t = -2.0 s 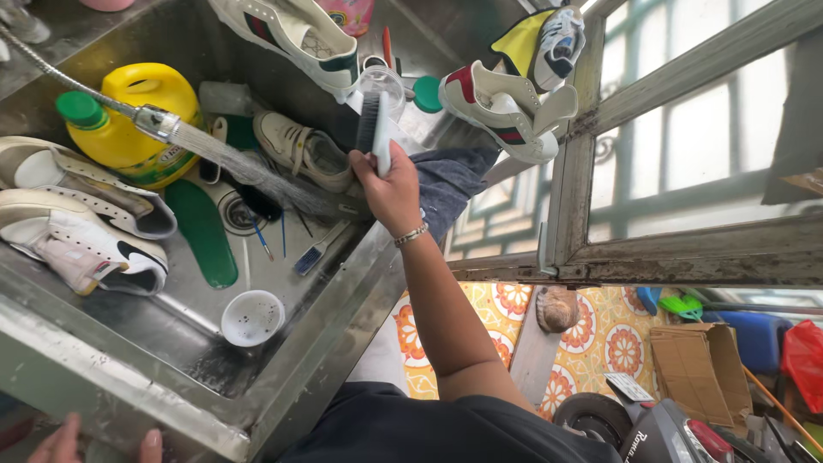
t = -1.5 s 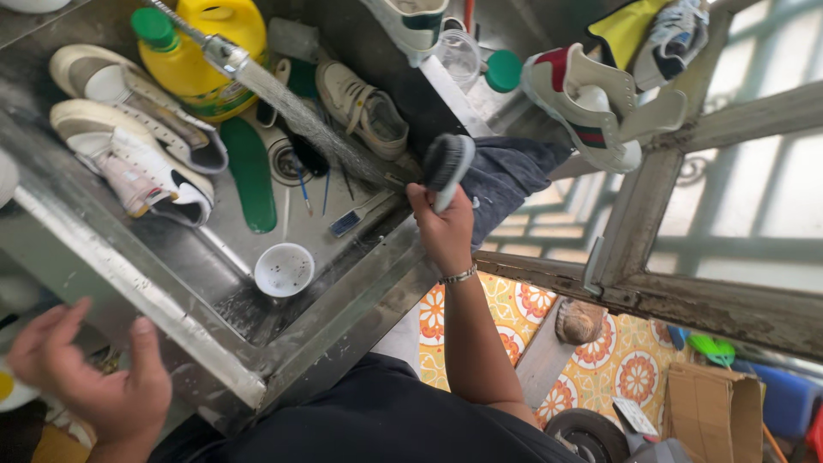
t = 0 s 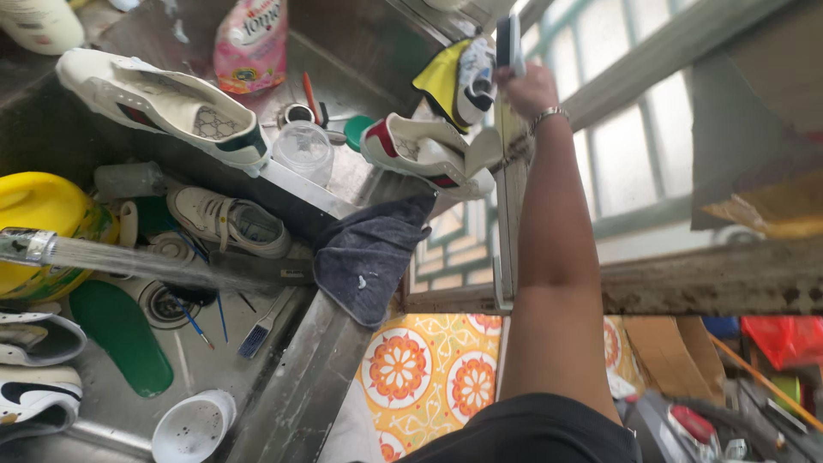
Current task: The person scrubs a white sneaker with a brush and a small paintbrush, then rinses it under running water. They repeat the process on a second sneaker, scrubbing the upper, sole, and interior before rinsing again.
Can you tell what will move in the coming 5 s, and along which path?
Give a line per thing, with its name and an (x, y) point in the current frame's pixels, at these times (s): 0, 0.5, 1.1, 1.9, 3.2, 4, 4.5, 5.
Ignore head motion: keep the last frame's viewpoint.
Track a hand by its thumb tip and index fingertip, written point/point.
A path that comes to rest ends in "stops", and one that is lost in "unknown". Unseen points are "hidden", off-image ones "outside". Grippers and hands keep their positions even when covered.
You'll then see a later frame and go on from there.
white scrub brush with dark bristles: (511, 49) (527, 44) (290, 459) (222, 261) outside outside outside (214, 274)
white sneaker with black stripes and brown sole: (475, 77) (530, 16) (146, 428) outside outside outside outside outside
right hand: (493, 76)/(499, 83) (524, 59)/(529, 49) (227, 457)/(255, 445) (221, 273)/(223, 268) outside outside outside (221, 278)/(218, 263)

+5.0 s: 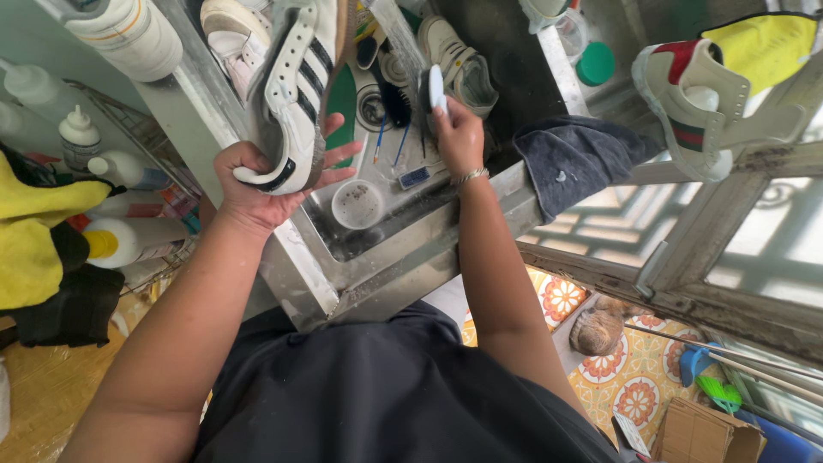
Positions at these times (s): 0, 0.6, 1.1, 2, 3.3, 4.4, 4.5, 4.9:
white scrub brush with dark bristles: (435, 98) (434, 53) (428, 65) (366, 111) (438, 71) (418, 22) (410, 20) (368, 66)
white sneaker with black stripes and brown sole: (293, 90) (306, 74) (317, 73) (341, 72) (330, 39) (359, 64) (353, 61) (347, 52)
left hand: (258, 161)/(319, 99) (263, 134)/(330, 94) (277, 139)/(334, 95) (302, 154)/(335, 96) (312, 123)/(326, 65) (357, 150)/(339, 58) (356, 151)/(337, 57) (354, 147)/(327, 58)
right hand: (440, 104)/(442, 92) (438, 60)/(426, 58) (432, 67)/(424, 76) (376, 138)/(378, 102) (440, 78)/(440, 77) (422, 55)/(436, 31) (410, 50)/(426, 31) (373, 97)/(387, 73)

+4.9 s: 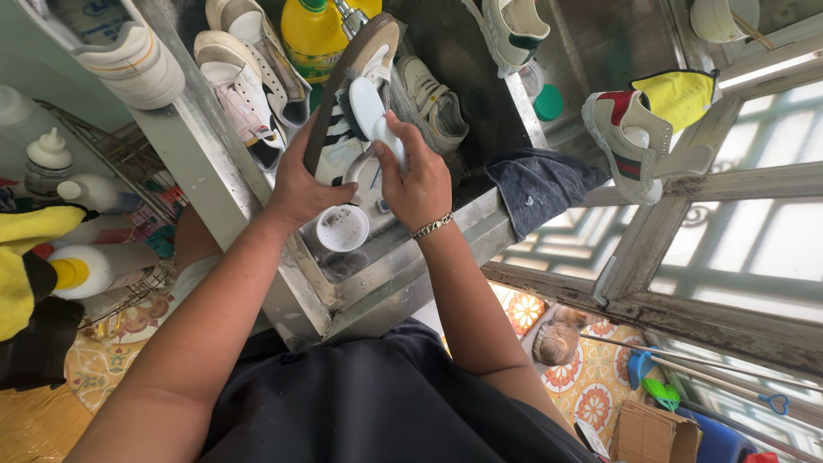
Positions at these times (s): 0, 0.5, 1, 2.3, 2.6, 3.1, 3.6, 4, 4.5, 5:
white scrub brush with dark bristles: (373, 118) (330, 149) (417, 116) (335, 154) (323, 177) (329, 177) (443, 142) (465, 101) (458, 77) (469, 81)
white sneaker with black stripes and brown sole: (350, 103) (357, 110) (342, 101) (349, 101) (366, 117) (370, 120) (395, 129) (419, 96) (415, 80) (422, 79)
left hand: (354, 187)/(330, 107) (353, 186)/(329, 111) (347, 171)/(327, 104) (353, 185)/(323, 113) (361, 192)/(333, 118) (360, 194)/(339, 120) (361, 189)/(367, 130) (379, 96)/(395, 96) (394, 48)/(404, 70) (404, 59)/(417, 60)
right hand: (377, 145)/(390, 124) (343, 176)/(348, 149) (420, 121)/(416, 123) (344, 177)/(353, 153) (340, 192)/(344, 167) (345, 202)/(349, 178) (413, 154)/(417, 140) (414, 106)/(437, 96) (400, 92)/(432, 84) (413, 88)/(442, 80)

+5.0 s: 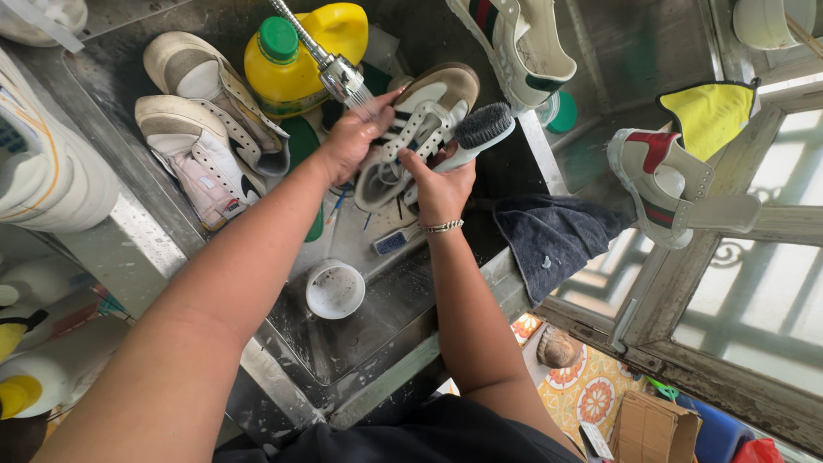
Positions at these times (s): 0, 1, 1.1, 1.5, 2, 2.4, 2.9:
white scrub brush with dark bristles: (472, 139) (536, 185) (533, 182) (510, 164) (506, 160) (495, 165) (504, 167)
white sneaker with black stripes and brown sole: (414, 132) (473, 164) (466, 149) (455, 135) (454, 131) (446, 128) (463, 124)
left hand: (389, 108)/(405, 99) (388, 101)/(435, 134) (387, 111)/(416, 123) (392, 146)/(403, 129) (391, 122)/(401, 144) (384, 113)/(388, 145) (397, 136)/(409, 126)
right hand: (404, 152)/(439, 137) (451, 191)/(480, 163) (453, 185)/(490, 168) (438, 153)/(469, 139) (433, 156)/(464, 141) (424, 158)/(447, 147) (437, 145)/(460, 138)

